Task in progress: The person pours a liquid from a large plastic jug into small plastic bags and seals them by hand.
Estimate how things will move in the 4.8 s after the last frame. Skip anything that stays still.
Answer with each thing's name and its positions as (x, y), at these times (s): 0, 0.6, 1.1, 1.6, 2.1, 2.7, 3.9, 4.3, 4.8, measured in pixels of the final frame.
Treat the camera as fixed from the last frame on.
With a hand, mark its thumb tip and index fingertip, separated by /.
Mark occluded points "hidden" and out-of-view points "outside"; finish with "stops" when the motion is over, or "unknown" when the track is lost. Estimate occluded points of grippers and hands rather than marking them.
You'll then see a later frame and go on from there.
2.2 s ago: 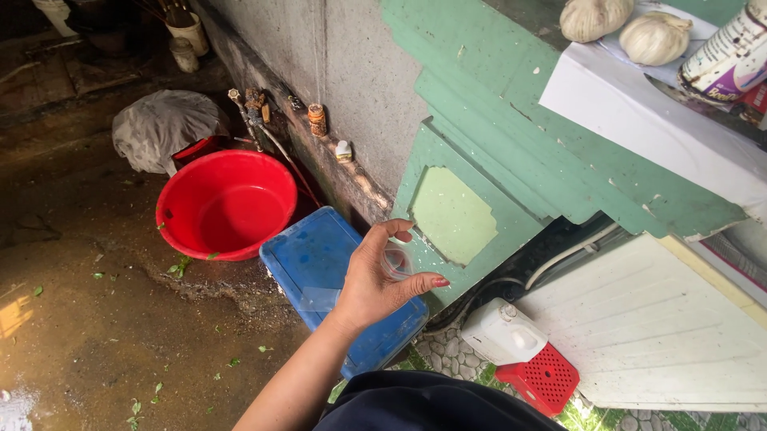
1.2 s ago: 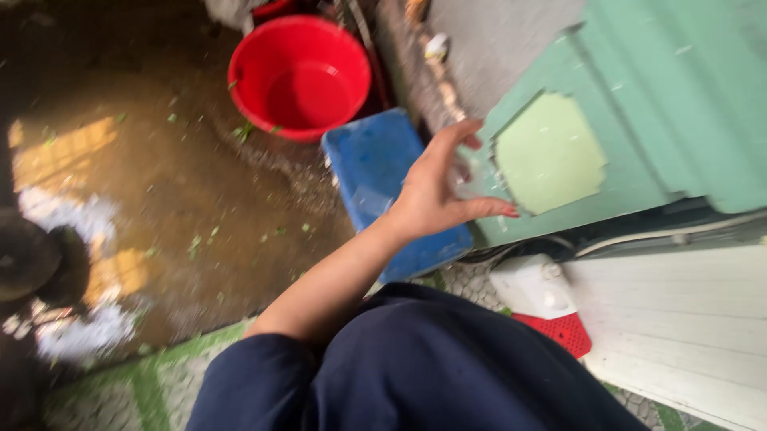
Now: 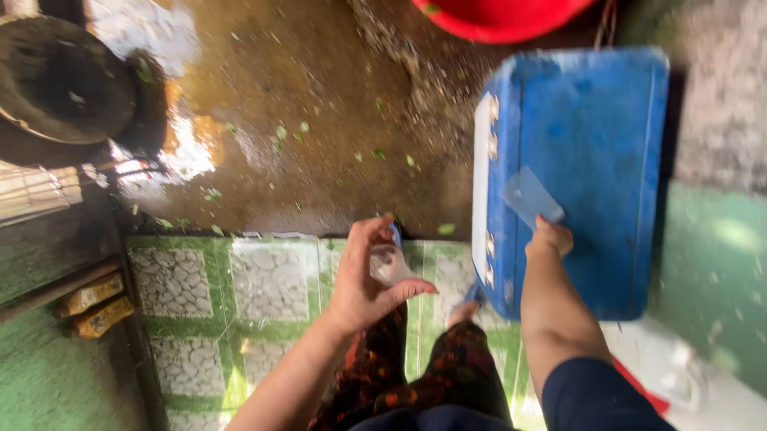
small clear zip bag: (387, 263) (322, 121) outside outside hidden hidden hidden hidden hidden
small clear zip bag: (532, 199) (494, 195) outside hidden hidden hidden hidden hidden hidden
left hand: (429, 293)/(387, 217) (371, 136)/(308, 61) outside outside unknown
right hand: (536, 207)/(544, 216) (517, 208)/(526, 209) outside outside unknown

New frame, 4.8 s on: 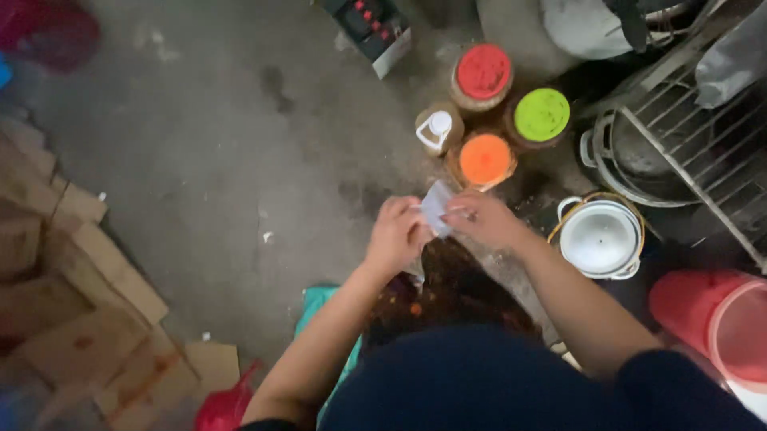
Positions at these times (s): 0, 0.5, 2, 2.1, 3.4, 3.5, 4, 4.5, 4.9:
small clear zip bag: (434, 212) outside outside outside outside outside outside outside outside
small clear zip bag: (479, 245) outside outside stops
large plastic jug with white handle: (439, 129) (439, 129) (439, 129) (439, 129) outside outside outside outside outside
white jug cap: (440, 122) (440, 122) outside outside outside stops
left hand: (422, 225)/(418, 221) outside outside outside outside outside outside outside outside
right hand: (451, 222)/(452, 214) outside outside outside outside outside outside outside outside

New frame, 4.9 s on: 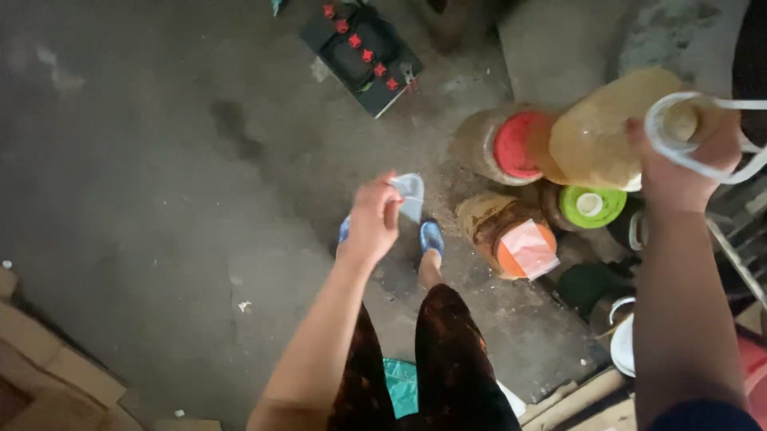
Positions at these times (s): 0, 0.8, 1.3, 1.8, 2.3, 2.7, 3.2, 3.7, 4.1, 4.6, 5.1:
small clear zip bag: (406, 195) (397, 194) (378, 201) (354, 207) (343, 210) (338, 208) (334, 210) (335, 207) (336, 206) (337, 206) (347, 203)
large plastic jug with white handle: (629, 129) (459, 168) (423, 177) (408, 176) (393, 180) (396, 178) (403, 175) (412, 171) (417, 167) (429, 163) (436, 167)
left hand: (395, 200)/(394, 199) (386, 205)/(398, 194) (368, 208)/(379, 198) (350, 208)/(355, 198) (339, 210)/(346, 203) (334, 214)/(343, 207) (330, 212)/(338, 205) (334, 213)/(343, 206) (335, 213)/(342, 206) (334, 214)/(341, 204) (347, 213)/(352, 202)
right hand: (626, 129)/(686, 104) (439, 218)/(426, 173) (399, 212)/(385, 180) (377, 214)/(360, 185) (361, 215)/(345, 192) (358, 212)/(344, 194) (355, 210)/(343, 196) (355, 209)/(343, 195) (355, 210)/(341, 193) (358, 212)/(342, 191) (354, 226)/(350, 195)

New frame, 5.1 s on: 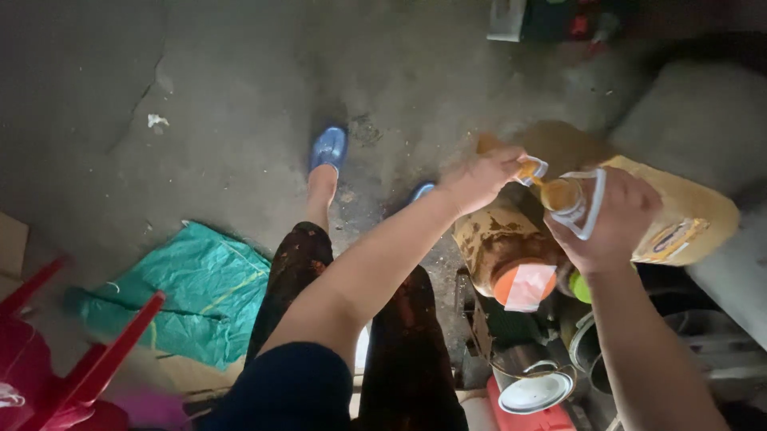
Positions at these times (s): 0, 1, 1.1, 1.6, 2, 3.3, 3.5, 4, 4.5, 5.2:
small clear zip bag: (520, 164) outside outside outside outside outside outside hidden hidden hidden
large plastic jug with white handle: (653, 211) (712, 262) (709, 263) (687, 229) stops
left hand: (513, 176)/(526, 167) outside outside outside outside outside outside unknown
right hand: (541, 213)/(581, 176) outside outside outside outside outside outside unknown

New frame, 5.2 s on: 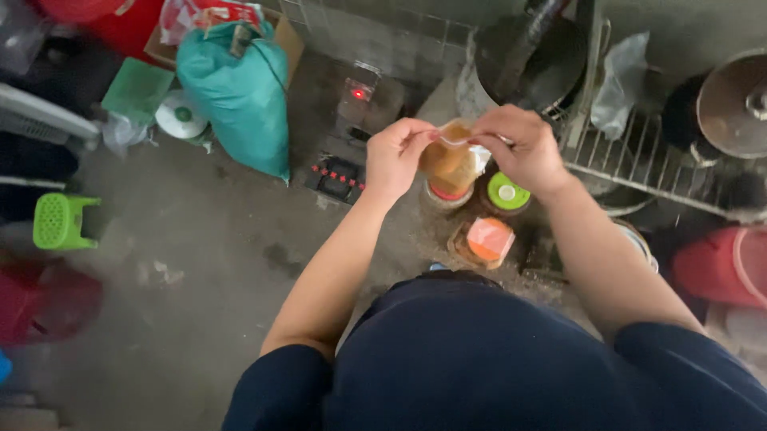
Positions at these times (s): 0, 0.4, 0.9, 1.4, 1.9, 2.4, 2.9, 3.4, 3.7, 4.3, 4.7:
small clear zip bag: (449, 148) (475, 124) (483, 107) (482, 111) (484, 111) (487, 100) (468, 115) (439, 157) (447, 172) (470, 177) (484, 176)
left hand: (433, 134)/(434, 130) (473, 100)/(473, 99) (487, 87)/(484, 89) (486, 91)/(483, 92) (485, 92)/(482, 94) (471, 82)/(474, 83) (444, 94)/(449, 94) (418, 139)/(424, 136) (436, 150)/(440, 147) (467, 157)/(472, 151) (485, 175)/(486, 151)
right hand: (477, 139)/(478, 131) (480, 145)/(482, 111) (480, 118)/(481, 103) (479, 119)/(474, 115) (483, 117)/(480, 110) (511, 105)/(512, 85) (496, 103)/(500, 88) (465, 153)/(466, 152) (465, 159)/(468, 158) (484, 164)/(481, 161) (497, 162)/(494, 159)

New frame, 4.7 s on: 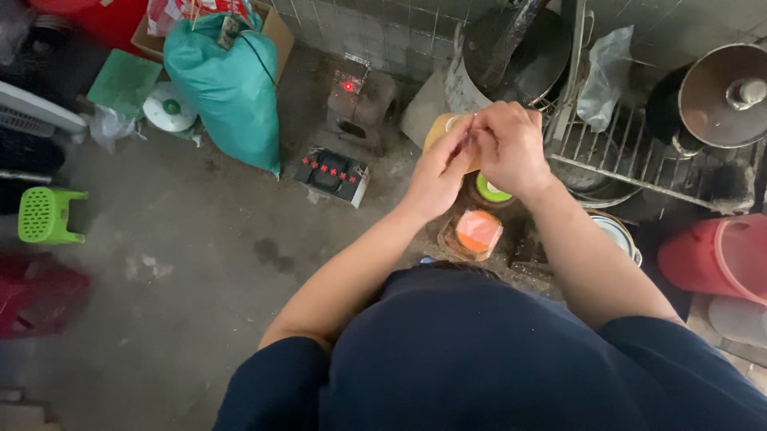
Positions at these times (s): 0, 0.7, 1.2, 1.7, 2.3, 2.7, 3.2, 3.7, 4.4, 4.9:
small clear zip bag: (470, 150) (479, 160) (473, 168) (480, 175) (574, 249) (607, 250) stops
small clear zip bag: (479, 229) (479, 229) (479, 229) (479, 229) (479, 229) (479, 229) (473, 224) (491, 223) (455, 209) (421, 200)
left hand: (470, 145)/(470, 122) (478, 140)/(480, 135) (472, 138)/(472, 137) (485, 151)/(489, 148) (501, 192)/(497, 193) (499, 190)/(499, 187) (522, 200)/(513, 192) (516, 188)/(512, 189) (452, 172)/(453, 173) (407, 179)/(409, 172)
right hand: (481, 133)/(479, 129) (502, 142)/(501, 139) (521, 152)/(522, 155) (498, 186)/(527, 146) (594, 207)/(604, 201) (595, 221)/(625, 220) (558, 228)/(573, 221) (522, 190)/(529, 184) (457, 172)/(459, 163) (418, 167)/(419, 156)

